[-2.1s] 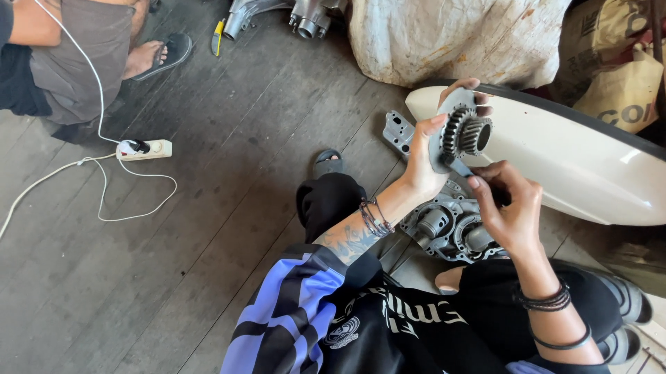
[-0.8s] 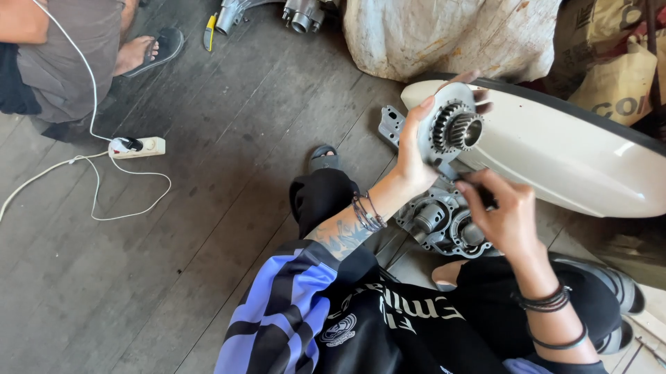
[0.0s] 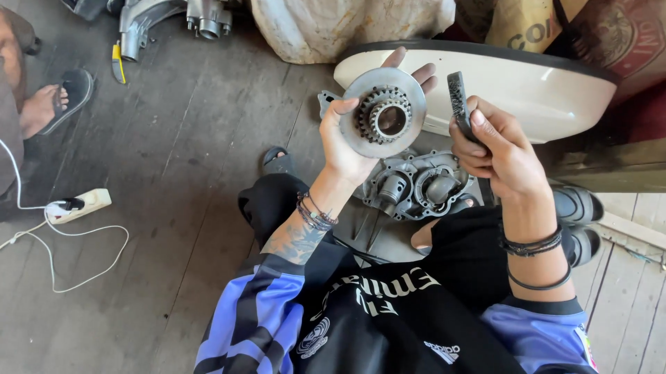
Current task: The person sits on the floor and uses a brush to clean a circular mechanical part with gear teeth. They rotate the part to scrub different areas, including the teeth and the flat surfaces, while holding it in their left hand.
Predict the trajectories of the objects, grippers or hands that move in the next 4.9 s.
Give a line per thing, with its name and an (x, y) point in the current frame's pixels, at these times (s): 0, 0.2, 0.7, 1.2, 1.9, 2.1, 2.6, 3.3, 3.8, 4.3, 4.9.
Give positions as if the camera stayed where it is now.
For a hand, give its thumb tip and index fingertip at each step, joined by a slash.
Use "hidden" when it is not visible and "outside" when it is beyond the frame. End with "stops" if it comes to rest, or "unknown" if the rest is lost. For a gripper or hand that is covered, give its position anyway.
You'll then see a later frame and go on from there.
round metal disc with gear teeth: (383, 113) (383, 115) (387, 118) (392, 124) (397, 129) (400, 129) (405, 131) (404, 129) (398, 130) (398, 134) (404, 129)
dark gray cleaning brush: (470, 133) (466, 134) (460, 135) (451, 125) (446, 119) (447, 118) (459, 118) (462, 105) (462, 103) (453, 110) (459, 90)
left hand: (356, 98)/(403, 51) (358, 101)/(404, 53) (364, 108)/(412, 58) (373, 120)/(425, 65) (386, 128)/(426, 78) (387, 129)/(425, 75) (385, 104)/(432, 95) (387, 101)/(418, 129) (386, 106)/(383, 139) (389, 106)/(377, 139) (411, 115)/(436, 90)
right hand: (472, 114)/(460, 133) (469, 113)/(454, 130) (462, 117)/(457, 135) (447, 119)/(451, 127) (442, 117)/(453, 131) (446, 113)/(451, 131) (434, 119)/(442, 114) (428, 105)/(438, 105) (427, 108)/(440, 104) (416, 122)/(429, 119) (459, 79)/(464, 97)

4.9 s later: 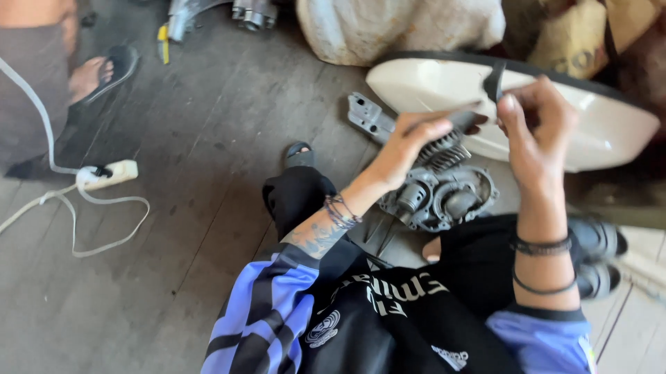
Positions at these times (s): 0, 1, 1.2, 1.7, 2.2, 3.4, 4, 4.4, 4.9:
round metal disc with gear teeth: (441, 136) (409, 109) (406, 104) (413, 112) (415, 118) (417, 116) (425, 131) (432, 133) (434, 138)
dark gray cleaning brush: (503, 104) (479, 99) (459, 117) (464, 122) (465, 120) (474, 120) (500, 127) (505, 116) (500, 119)
left hand: (451, 123)/(479, 102) (370, 75)/(410, 77) (373, 73)/(435, 60) (400, 103)/(442, 66) (403, 107)/(443, 70) (401, 106)/(441, 80) (419, 101)/(453, 101) (457, 100)/(454, 112) (436, 113)/(447, 135)
right hand: (505, 92)/(506, 112) (484, 99)/(482, 106) (456, 115)/(459, 108) (456, 118)/(462, 121) (455, 117)/(458, 113) (464, 115)/(469, 119) (461, 117)/(465, 118) (462, 116)/(470, 120) (463, 115)/(462, 138)

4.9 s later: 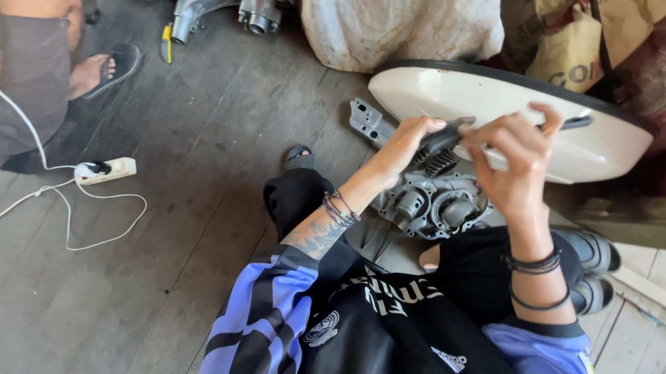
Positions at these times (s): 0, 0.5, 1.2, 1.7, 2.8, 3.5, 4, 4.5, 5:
round metal disc with gear teeth: (439, 146) (441, 147) (442, 146) (430, 127) (422, 100) (424, 102) (428, 104) (433, 113) (438, 120)
dark gray cleaning brush: (506, 130) (507, 133) (531, 127) (490, 134) (493, 128) (446, 160) (487, 133) (478, 142) (495, 137)
left hand: (442, 122)/(452, 144) (443, 121)/(445, 145) (444, 115)/(475, 136) (418, 88)/(445, 82) (438, 130)/(419, 85) (439, 133)/(424, 102) (435, 132)/(413, 96) (445, 144)/(413, 109) (450, 152)/(430, 120)
right hand: (469, 125)/(468, 147) (461, 131)/(464, 146) (488, 117)/(491, 121) (429, 151)/(468, 109) (499, 128)/(503, 110) (453, 139)/(485, 107) (498, 124)/(518, 99) (473, 137)/(484, 123) (489, 132)/(498, 115)

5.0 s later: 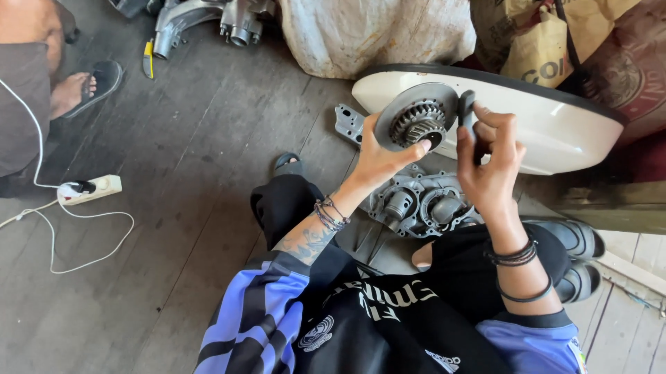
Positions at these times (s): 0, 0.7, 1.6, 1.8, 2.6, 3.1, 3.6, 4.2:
round metal disc with gear teeth: (417, 119) (422, 122) (428, 137) (433, 142) (436, 143) (435, 140) (439, 145) (428, 129)
dark gray cleaning brush: (472, 133) (486, 131) (481, 139) (481, 145) (508, 137) (507, 132) (493, 140) (508, 133)
left hand: (431, 150)/(410, 120) (429, 144)/(414, 134) (429, 154)/(436, 131) (436, 165)/(444, 139) (448, 169)/(449, 136) (442, 164)/(445, 131) (447, 169)/(450, 138) (439, 150)/(441, 125)
right hand: (467, 128)/(474, 112) (485, 128)/(484, 108) (464, 133)/(464, 132) (457, 140)/(463, 132) (475, 129)/(490, 129) (469, 129)/(485, 126) (458, 137)/(474, 137) (493, 118)/(506, 128)

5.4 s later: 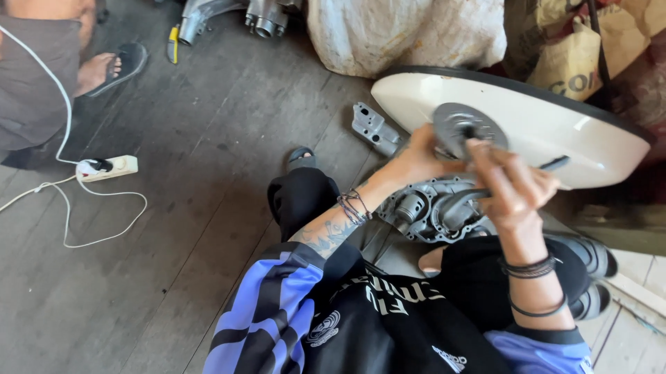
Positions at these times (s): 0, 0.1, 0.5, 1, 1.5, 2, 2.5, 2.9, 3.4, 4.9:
round metal disc with gear teeth: (469, 133) (452, 136) (438, 136) (443, 138) (443, 141) (457, 160) (460, 165) (461, 164) (462, 170) (447, 134)
dark gray cleaning brush: (507, 182) (495, 188) (516, 158) (486, 179) (490, 172) (481, 180) (501, 175) (490, 179) (514, 165) (537, 157)
left hand: (473, 168)/(472, 139) (471, 162)/(471, 134) (451, 135)/(450, 112) (453, 122)/(445, 119) (455, 120)/(447, 117) (475, 171)/(464, 129) (476, 174)/(475, 126) (464, 183)/(472, 126) (478, 180)/(477, 143) (403, 111)/(439, 109)
right hand: (484, 163)/(473, 142) (450, 183)/(444, 164) (510, 153)/(517, 137) (464, 168)/(469, 174) (473, 164)/(478, 166) (461, 170)/(465, 174) (481, 159)/(486, 162) (476, 170)/(479, 172) (490, 154)/(497, 166) (525, 152)/(525, 141)

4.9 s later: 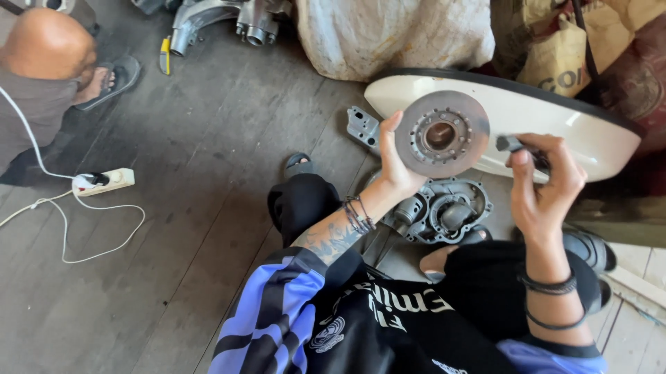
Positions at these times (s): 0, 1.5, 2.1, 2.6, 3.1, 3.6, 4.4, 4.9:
round metal disc with gear teeth: (441, 135) (463, 148) (459, 146) (447, 143) (451, 141) stops
dark gray cleaning brush: (531, 155) (538, 139) (534, 142) (519, 139) (536, 131) (545, 125) (547, 132) (547, 134)
left hand: (398, 114)/(433, 111) (454, 146)/(473, 137) (452, 144)/(472, 130) (438, 143)/(468, 118) (453, 149)/(480, 126) (453, 148)/(479, 125) (450, 149)/(479, 130) (450, 146)/(479, 131)
right hand: (519, 151)/(518, 140) (456, 174)/(497, 146) (449, 176)/(499, 144) (436, 178)/(480, 147) (465, 164)/(514, 133) (483, 144)/(531, 125) (469, 156)/(519, 128) (449, 172)/(496, 140)

